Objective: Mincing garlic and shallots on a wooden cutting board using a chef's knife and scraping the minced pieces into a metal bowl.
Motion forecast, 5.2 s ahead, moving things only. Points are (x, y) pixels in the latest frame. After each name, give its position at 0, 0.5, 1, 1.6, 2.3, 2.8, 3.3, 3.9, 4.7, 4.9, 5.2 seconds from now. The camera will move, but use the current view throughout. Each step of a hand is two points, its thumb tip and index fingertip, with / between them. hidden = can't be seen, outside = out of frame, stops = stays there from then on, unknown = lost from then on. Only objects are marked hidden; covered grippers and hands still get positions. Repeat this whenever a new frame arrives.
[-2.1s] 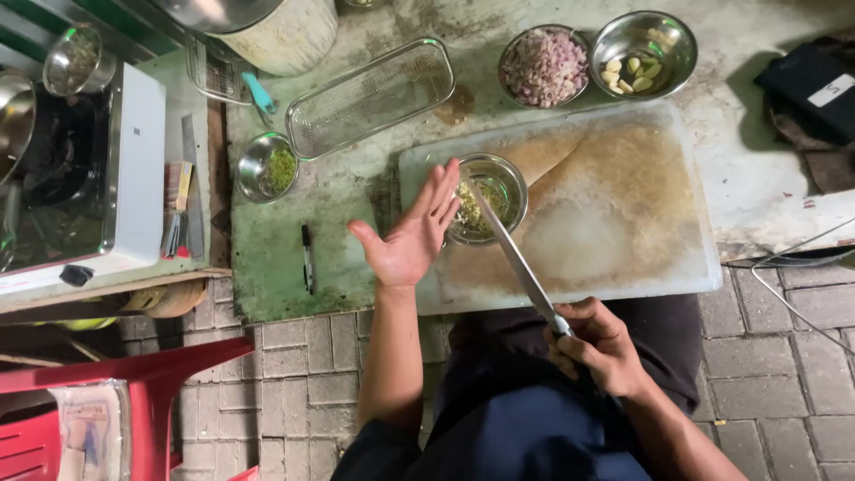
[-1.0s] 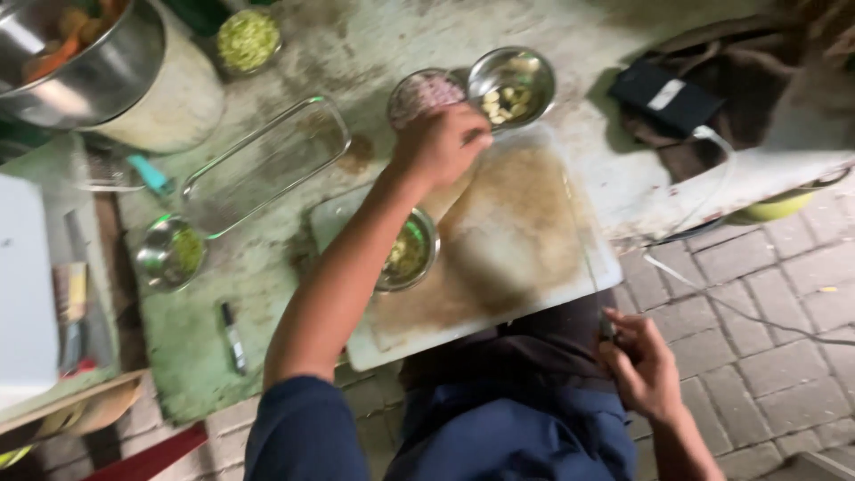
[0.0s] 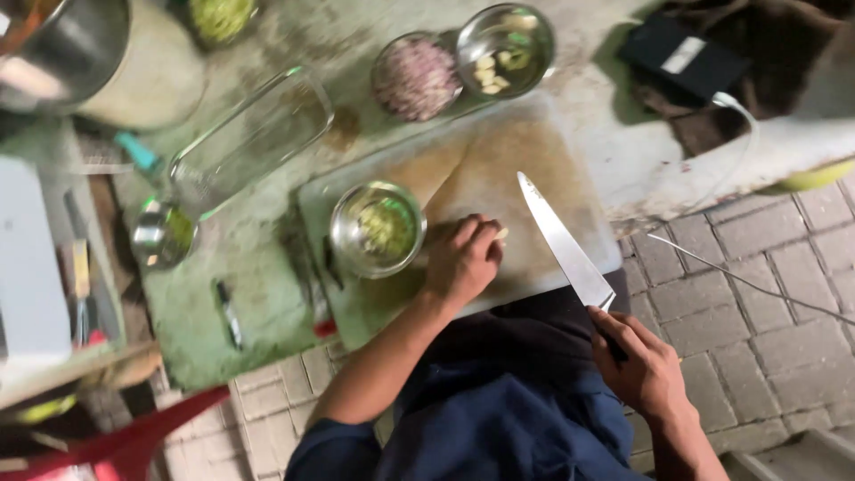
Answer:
chef's knife with black handle: (581, 270) (500, 281) (549, 278) (568, 282) (534, 276) (532, 281) (535, 278) (525, 242) (524, 279) stops
peeled garlic clove: (500, 234) (482, 239) (482, 239) (490, 234) hidden hidden hidden hidden hidden (511, 265) (506, 264)
left hand: (494, 239)/(500, 230) (442, 272)/(433, 234) (375, 244)/(368, 241) (474, 239)/(478, 243) (536, 201)/(529, 174) (566, 210)/(566, 163) (561, 196)/(555, 156) (553, 175)/(542, 122) (519, 283)/(498, 257) (512, 271)/(500, 261) (500, 263)/(497, 259)
right hand: (600, 334)/(593, 312) (539, 326)/(517, 317) (585, 330)/(569, 320) (593, 357)/(587, 319) (559, 322)/(545, 296) (557, 337)/(540, 294) (556, 327)/(534, 285) (550, 289)/(528, 260) (545, 346)/(532, 298) (543, 343)/(532, 300) (554, 356)/(542, 313)

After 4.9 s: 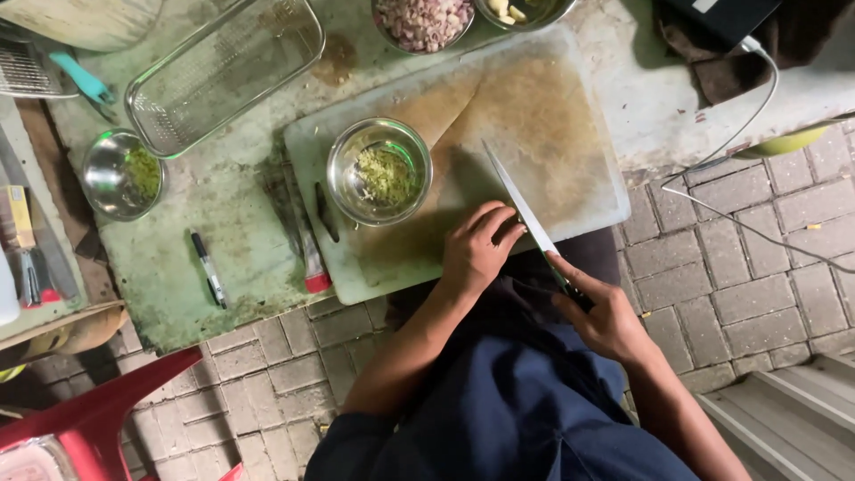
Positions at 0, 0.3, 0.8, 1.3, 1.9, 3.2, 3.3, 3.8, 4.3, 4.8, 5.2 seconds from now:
chef's knife with black handle: (536, 230) (534, 232) (568, 245) (558, 246) (535, 239) (536, 222) (533, 226) (527, 224) (509, 177) (504, 185) (511, 187)
left hand: (524, 223)/(513, 212) (514, 213)/(512, 209) (505, 231)/(505, 214) (510, 218)/(515, 218) (518, 228)/(514, 222) (511, 215)/(511, 224) (510, 217)/(512, 224) (502, 221)/(509, 224) (506, 215)/(505, 225) (513, 218)/(506, 224) (518, 214)/(510, 219)
right hand: (554, 295)/(546, 251) (563, 308)/(554, 265) (588, 310)/(581, 261) (572, 307)/(572, 262) (560, 308)/(554, 267) (563, 295)/(558, 248) (565, 300)/(552, 255) (561, 298)/(544, 252) (540, 241)/(525, 192) (537, 259)/(524, 208) (543, 260)/(531, 206)

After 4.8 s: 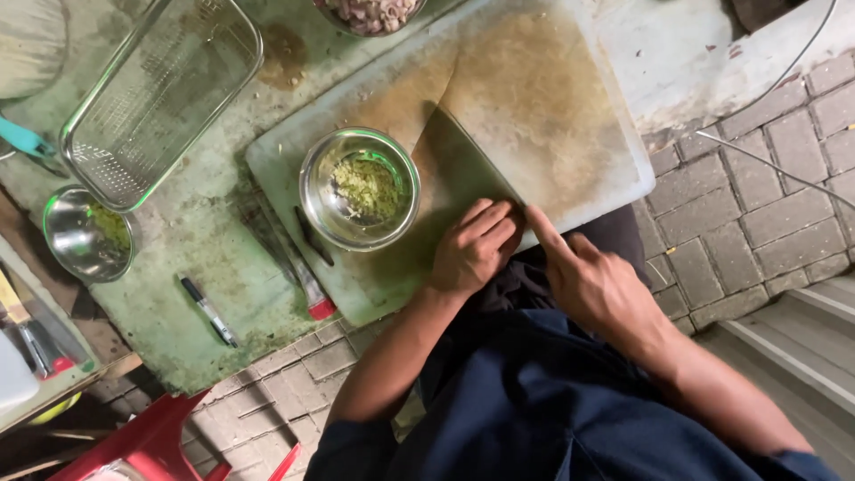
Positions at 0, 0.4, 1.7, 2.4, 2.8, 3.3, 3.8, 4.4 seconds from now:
chef's knife with black handle: (505, 183) (514, 191) (516, 198) (514, 199) (497, 175) (501, 185) (510, 203) (504, 197)
left hand: (521, 223)/(514, 229) (526, 221)/(517, 226) (523, 225)/(515, 224) (512, 217)/(506, 233) (513, 223)/(501, 238) (511, 214)/(505, 231) (509, 217)/(506, 232) (507, 220)/(495, 241)
right hand: (554, 262)/(532, 207) (562, 272)/(540, 211) (564, 281)/(541, 216) (561, 281)/(540, 216) (550, 244)/(526, 188) (547, 263)/(530, 204) (551, 284)/(535, 223) (548, 281)/(529, 217)

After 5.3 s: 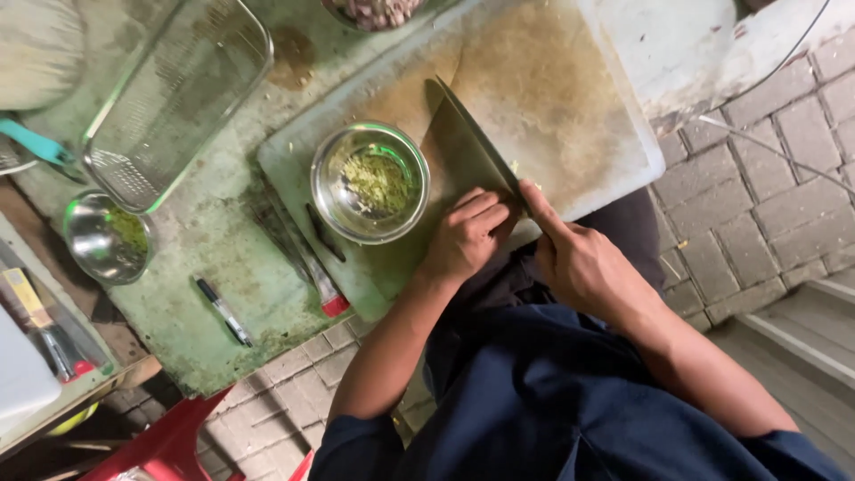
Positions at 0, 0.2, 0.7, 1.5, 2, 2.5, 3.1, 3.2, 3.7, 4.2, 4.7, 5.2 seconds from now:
chef's knife with black handle: (498, 162) (501, 159) (500, 163) (495, 159) (499, 168) (497, 173) (502, 160) (519, 168) (517, 174) (506, 172) (513, 173) (520, 172)
peeled garlic clove: (524, 210) (523, 214) hidden hidden (513, 210) (522, 192) (514, 211) (519, 204) (519, 204) (512, 209) (522, 210) (525, 202)
left hand: (511, 204)/(500, 231) (512, 207)/(502, 231) (518, 206)/(499, 229) (497, 207)/(493, 225) (491, 213)/(493, 233) (499, 212)/(496, 227) (510, 220)/(503, 223) (503, 210)/(507, 209) (495, 192)/(502, 191) (491, 201)/(503, 198) (512, 211)/(520, 206) (522, 207)/(517, 211)
right hand: (547, 245)/(528, 179) (550, 233)/(528, 171) (544, 243)/(527, 175) (540, 237)/(519, 167) (544, 243)/(520, 176) (540, 259)/(520, 189) (543, 237)/(523, 177) (569, 245)/(542, 175) (572, 256)/(541, 181) (549, 260)/(532, 191) (561, 255)/(536, 186) (555, 254)/(539, 181)

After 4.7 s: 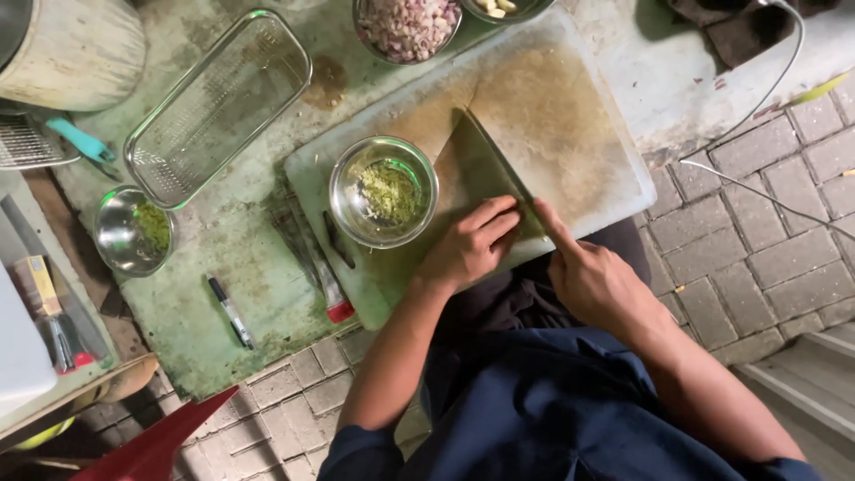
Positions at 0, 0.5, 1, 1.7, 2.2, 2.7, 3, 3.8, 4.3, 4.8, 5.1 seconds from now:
chef's knife with black handle: (518, 186) (524, 185) (513, 180) (513, 188) (545, 196) (524, 193) (515, 192) (512, 203) (520, 194) (511, 193) (504, 195)
left hand: (515, 222)/(524, 218) (525, 220)/(520, 224) (523, 227)/(508, 231) (521, 224)/(509, 229) (501, 181)/(509, 179) (518, 228)/(527, 210) (506, 223)/(519, 211) (501, 215)/(508, 223) (511, 201)/(515, 202) (493, 202)/(507, 206) (493, 203)/(501, 213)
right hand: (559, 263)/(539, 198) (554, 262)/(541, 194) (545, 266)/(535, 194) (546, 272)/(534, 204) (605, 258)/(572, 204) (567, 270)/(546, 210) (555, 273)/(537, 212) (553, 301)/(538, 233) (565, 268)/(542, 209) (560, 284)/(538, 222) (544, 286)/(527, 223)

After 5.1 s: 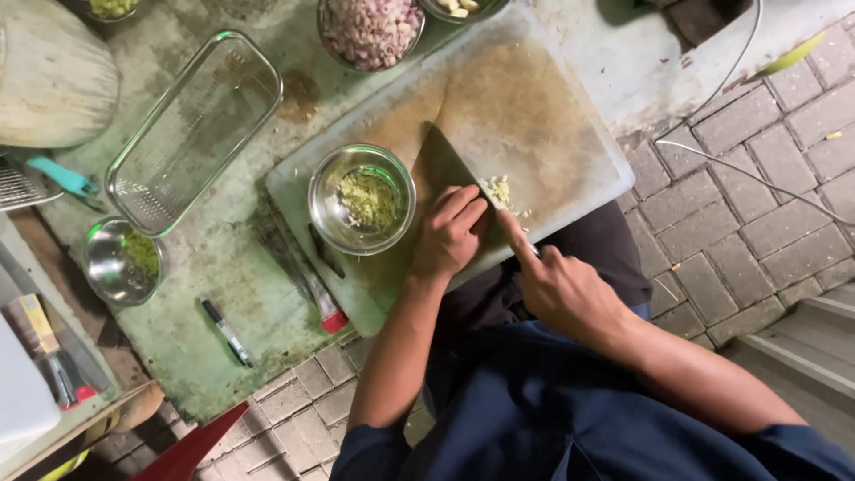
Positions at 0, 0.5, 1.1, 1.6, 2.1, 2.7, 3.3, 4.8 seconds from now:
chef's knife with black handle: (484, 191) (490, 178) (485, 180) (482, 180) (486, 177) (484, 180) (497, 195) (500, 178)
left hand: (474, 199)/(484, 208) (475, 197)/(485, 202) (468, 197)/(485, 197) (475, 195)/(468, 210) (475, 196)/(471, 207) (478, 195)/(475, 202) (491, 212)/(488, 197) (488, 195)/(483, 199)
right hand: (531, 278)/(509, 217) (538, 259)/(515, 193) (530, 272)/(510, 202) (521, 267)/(502, 195) (539, 262)/(509, 185) (535, 261)/(509, 191) (538, 278)/(522, 213) (548, 262)/(523, 191)

